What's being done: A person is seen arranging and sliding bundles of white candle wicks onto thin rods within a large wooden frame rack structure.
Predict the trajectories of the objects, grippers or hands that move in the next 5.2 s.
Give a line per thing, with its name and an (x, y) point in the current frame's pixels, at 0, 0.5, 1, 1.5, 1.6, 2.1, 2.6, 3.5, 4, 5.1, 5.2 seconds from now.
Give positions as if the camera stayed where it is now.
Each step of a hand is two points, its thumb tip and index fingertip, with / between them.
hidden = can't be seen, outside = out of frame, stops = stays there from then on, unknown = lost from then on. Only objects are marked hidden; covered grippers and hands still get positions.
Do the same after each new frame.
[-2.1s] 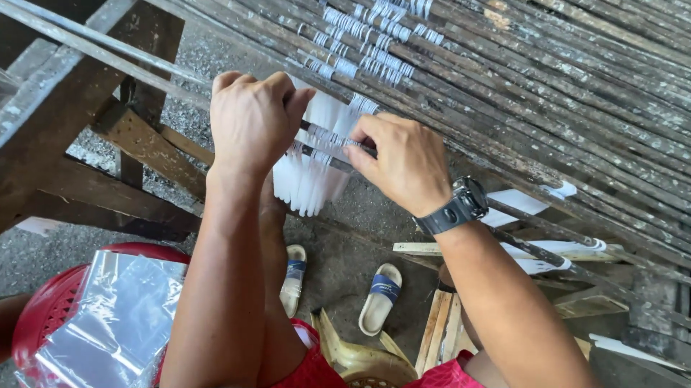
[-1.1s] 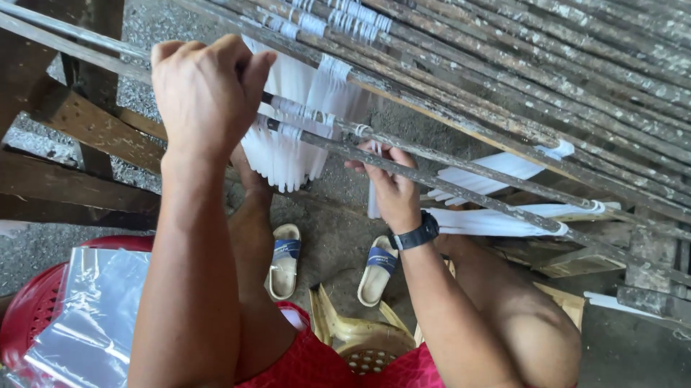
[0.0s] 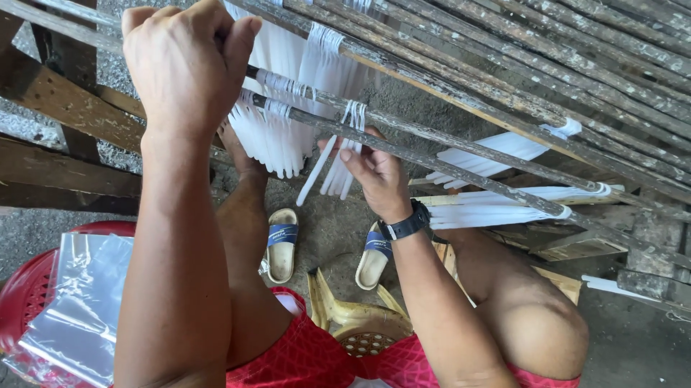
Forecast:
thin wax-speckled wooden rod: (318, 96) (318, 95) (318, 96) (319, 95) (321, 95) (308, 92) (304, 91) stops
small bunch of white candles: (337, 164) (348, 161) (481, 183) (418, 158) stops
small bunch of white candles: hidden hidden hidden hidden hidden (336, 169) (341, 167) (352, 172) (344, 173) (356, 168) (354, 170)
right hand: (344, 154)/(338, 145) (348, 154)/(343, 141) (461, 181)/(481, 168) (320, 143)/(326, 130) (308, 126)/(316, 109) (324, 133)/(326, 114) (332, 129)/(339, 114) (349, 157)/(340, 146) (350, 159)/(335, 142) (355, 160)/(348, 149) (352, 171)/(347, 151)

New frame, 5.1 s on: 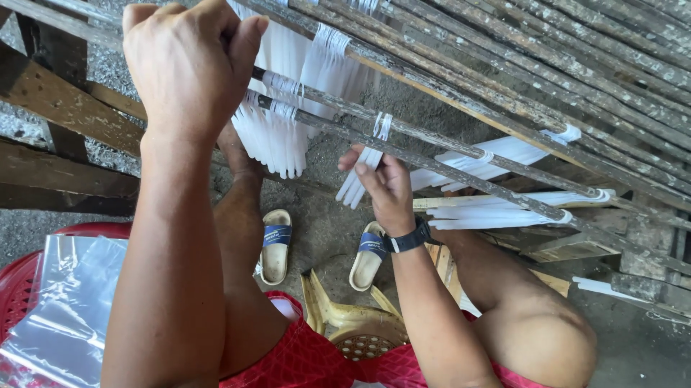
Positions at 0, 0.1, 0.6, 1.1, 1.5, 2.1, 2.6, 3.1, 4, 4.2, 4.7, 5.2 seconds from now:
thin wax-speckled wooden rod: (308, 93) (306, 91) (307, 92) (310, 94) (307, 96) (304, 95) (296, 93) (281, 89) (267, 82) (287, 86) (318, 85) (343, 72)
small bunch of white candles: (361, 175) (359, 176) (354, 177) (363, 138) (373, 172) (507, 203) (517, 200) (513, 206) (509, 203) (509, 189) stops
left hand: (267, 20)/(224, 57) (266, 19)/(223, 61) (264, 17)/(225, 54) (266, 19)/(225, 56) (265, 15)/(224, 53) (258, 10)/(221, 61) (249, 12)/(215, 58) (239, 11)/(213, 46) (225, 13)/(221, 29) (244, 24)/(216, 46) (309, 66)/(300, 71) (340, 65)/(320, 47)
right hand: (360, 166)/(352, 155) (357, 177)/(351, 157) (331, 221)/(328, 224) (381, 134)/(381, 121) (428, 139)/(433, 130) (582, 192)/(577, 181) (598, 197)/(589, 182) (605, 202)/(603, 187) (602, 197)/(602, 180) (609, 191)/(607, 183) (599, 186)/(597, 179) (633, 184)/(625, 180)

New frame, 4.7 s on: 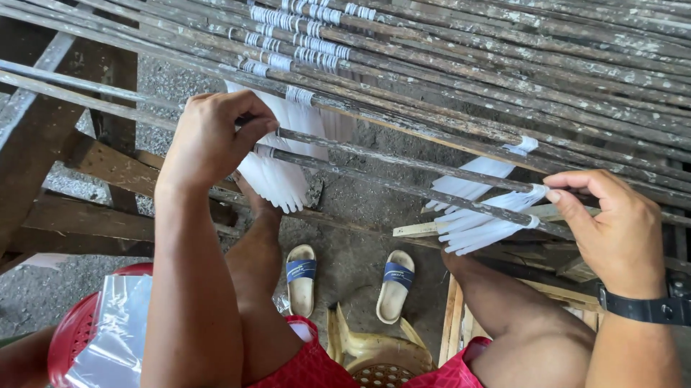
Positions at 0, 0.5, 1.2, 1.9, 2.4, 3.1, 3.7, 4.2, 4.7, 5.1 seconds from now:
thin wax-speckled wooden rod: (283, 133) (303, 120) (291, 115) stops
small bunch of white candles: hidden hidden hidden hidden (298, 205) (294, 199) (282, 207) (292, 205) (308, 196) (304, 210)
left hand: (272, 120)/(267, 124) (300, 115)/(282, 105) (220, 69)/(203, 102) (220, 79)/(204, 116) (221, 77)/(205, 112) stops
right hand: (555, 191)/(553, 184) (576, 184)/(571, 182) (399, 274)/(387, 265) (270, 168)/(280, 155) (305, 177)/(308, 169) (295, 170)/(296, 164) (275, 174)/(283, 160) (270, 172)/(275, 165) (288, 172)/(291, 166) (295, 177)/(297, 171)

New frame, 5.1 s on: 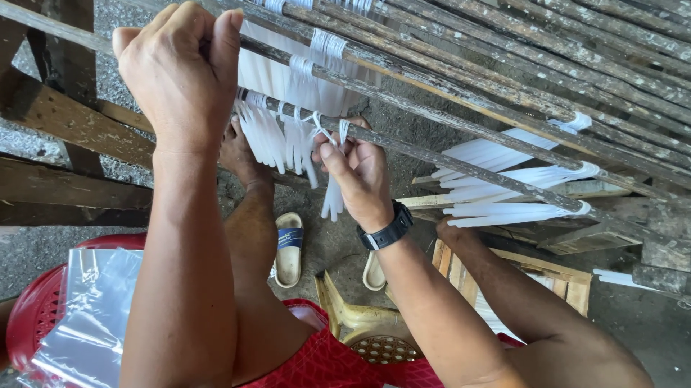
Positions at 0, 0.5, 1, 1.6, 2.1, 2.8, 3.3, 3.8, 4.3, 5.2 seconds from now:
small bunch of white candles: (335, 189) (344, 182) (343, 175) (360, 176) (372, 180) (380, 176) (382, 177) (389, 161) (381, 172) (413, 210)
small bunch of white candles: (311, 162) (317, 175) (330, 159) (343, 157) stops
left hand: (238, 7)/(213, 54) (236, 8)/(211, 58) (238, 8)/(212, 56) (234, 9)/(210, 56) (238, 7)/(212, 57) (240, 8)/(212, 60) (240, 9)/(210, 61) (241, 9)/(210, 60) (238, 9)/(206, 61) (242, 6)/(202, 65)
right hand: (327, 149)/(325, 141) (323, 146)/(322, 124) (341, 157)/(336, 150) (362, 165)/(357, 148) (350, 155)/(358, 150) (376, 159)/(362, 148) (377, 178)/(369, 157) (348, 157)/(358, 141) (393, 155)/(384, 144) (390, 205)/(394, 184)

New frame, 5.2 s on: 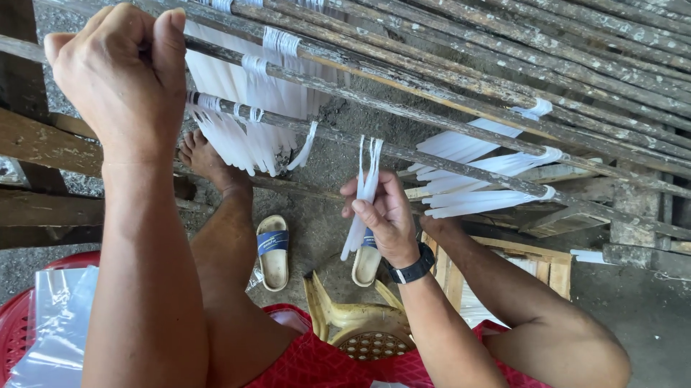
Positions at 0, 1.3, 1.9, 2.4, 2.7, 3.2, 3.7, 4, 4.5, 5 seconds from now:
small bunch of white candles: (362, 210) (344, 163) stops
small bunch of white candles: (302, 151) (302, 151) (306, 147) (295, 143) (289, 162) (296, 139) (279, 175) (302, 172) (299, 186) (299, 187)
left hand: (179, 4)/(143, 70) (174, 1)/(141, 67) (175, 1)/(149, 61) (174, 2)/(151, 58) (171, 1)/(150, 59) (175, 3)/(151, 54) (172, 1)/(151, 57) (174, 1)/(148, 63) stops
right hand: (357, 203)/(360, 181) (311, 248)/(309, 238) (293, 154)/(305, 144) (255, 131)/(269, 135) (298, 134)/(304, 119) (256, 137)/(268, 121) (298, 148)/(274, 145) (301, 166)/(292, 147) (307, 182)/(291, 156) (303, 186)/(288, 161)

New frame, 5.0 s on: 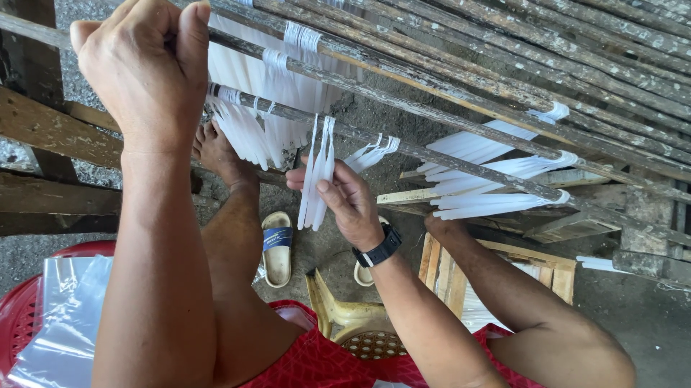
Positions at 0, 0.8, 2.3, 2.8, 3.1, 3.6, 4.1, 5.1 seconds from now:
thin wax-speckled wooden rod: (294, 66) (294, 64) (276, 54) (283, 58) (288, 61) (288, 61) (288, 61) hidden
thin wax-speckled wooden rod: (285, 111) (285, 111) (285, 111) (285, 111) (285, 111) (285, 111) (294, 89) (327, 64)
small bunch of white candles: (365, 157) (365, 157) (490, 195) (541, 215) (544, 211) (541, 197) stops
small bunch of white candles: (316, 185) (312, 140) (478, 199) (549, 218) (554, 211) (555, 196) stops
left hand: outside/(169, 57) outside/(167, 63) outside/(163, 32) unknown
right hand: (320, 184)/(304, 159) (292, 240)/(286, 234) (511, 189)/(530, 171) (555, 192)/(561, 187) (581, 200)/(590, 193) (565, 203)/(575, 190) (570, 193)/(577, 182) (611, 172)/(616, 141)

